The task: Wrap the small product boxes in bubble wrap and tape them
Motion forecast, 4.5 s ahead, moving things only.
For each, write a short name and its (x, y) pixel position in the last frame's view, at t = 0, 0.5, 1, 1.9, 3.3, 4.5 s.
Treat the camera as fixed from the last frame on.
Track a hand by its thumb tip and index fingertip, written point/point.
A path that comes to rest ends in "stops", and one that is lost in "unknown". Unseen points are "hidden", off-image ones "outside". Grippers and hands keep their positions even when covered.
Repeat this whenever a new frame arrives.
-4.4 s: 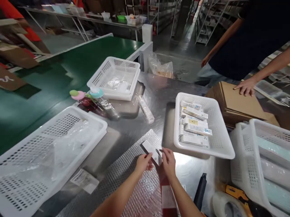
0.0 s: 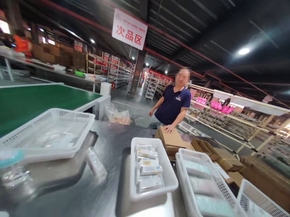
small white product box: hidden hidden (95, 216) outside outside outside

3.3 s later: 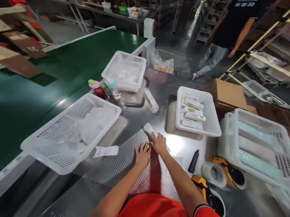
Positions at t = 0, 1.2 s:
long bubble wrap sheet: (123, 166) (129, 163)
black utility knife: (193, 162) (181, 158)
left hand: (149, 158)/(151, 146) (144, 153)/(143, 141)
right hand: (152, 141)/(152, 132) (183, 161)/(182, 160)

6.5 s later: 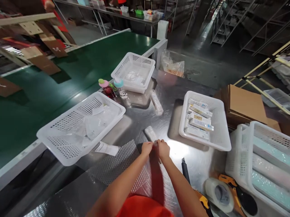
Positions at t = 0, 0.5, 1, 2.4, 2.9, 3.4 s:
small white product box: (153, 140) (155, 153) (136, 173) hidden hidden (128, 199)
orange and black tape dispenser: (205, 205) (205, 205) outside outside outside outside
left hand: (154, 142)/(154, 144) (157, 147)/(158, 145) (141, 169)/(143, 168) unknown
right hand: (157, 145)/(157, 142) (157, 151)/(163, 149) outside (159, 216)/outside outside outside

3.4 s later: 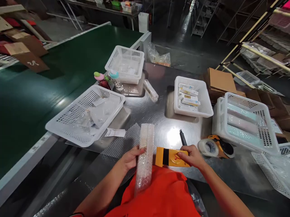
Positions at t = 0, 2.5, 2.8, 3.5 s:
small white product box: (145, 157) (148, 101) (149, 94) (149, 94)
small white product box: hidden hidden (190, 101) (195, 99)
long bubble wrap sheet: (122, 143) (122, 143) (122, 143) (139, 132)
orange and black tape dispenser: (172, 158) hidden hidden (201, 157)
left hand: (146, 151)/(147, 148) (149, 94)/(148, 94) (147, 100)/(144, 96) (158, 128)/(153, 120)

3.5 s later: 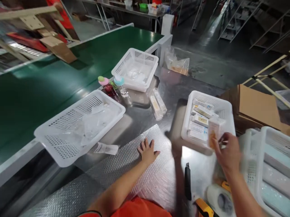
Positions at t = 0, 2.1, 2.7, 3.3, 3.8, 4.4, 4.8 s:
small white product box: (214, 133) (154, 148) (149, 146) (144, 150) (137, 154) (157, 149) (154, 151)
long bubble wrap sheet: (129, 160) (126, 167) (123, 169) (118, 171) (113, 176) (122, 172) (121, 172)
left hand: (156, 153)/(153, 141) (157, 149)/(156, 153) (148, 155)/(149, 154) (139, 155)/(140, 156) (126, 169)/(127, 160) (145, 167)/(146, 151) (144, 168)/(147, 153)
right hand: (211, 137)/(216, 135) (158, 159)/(154, 153) (152, 155)/(154, 151) (145, 160)/(145, 155) (139, 162)/(142, 155) (154, 154)/(158, 146) (152, 156)/(152, 150)

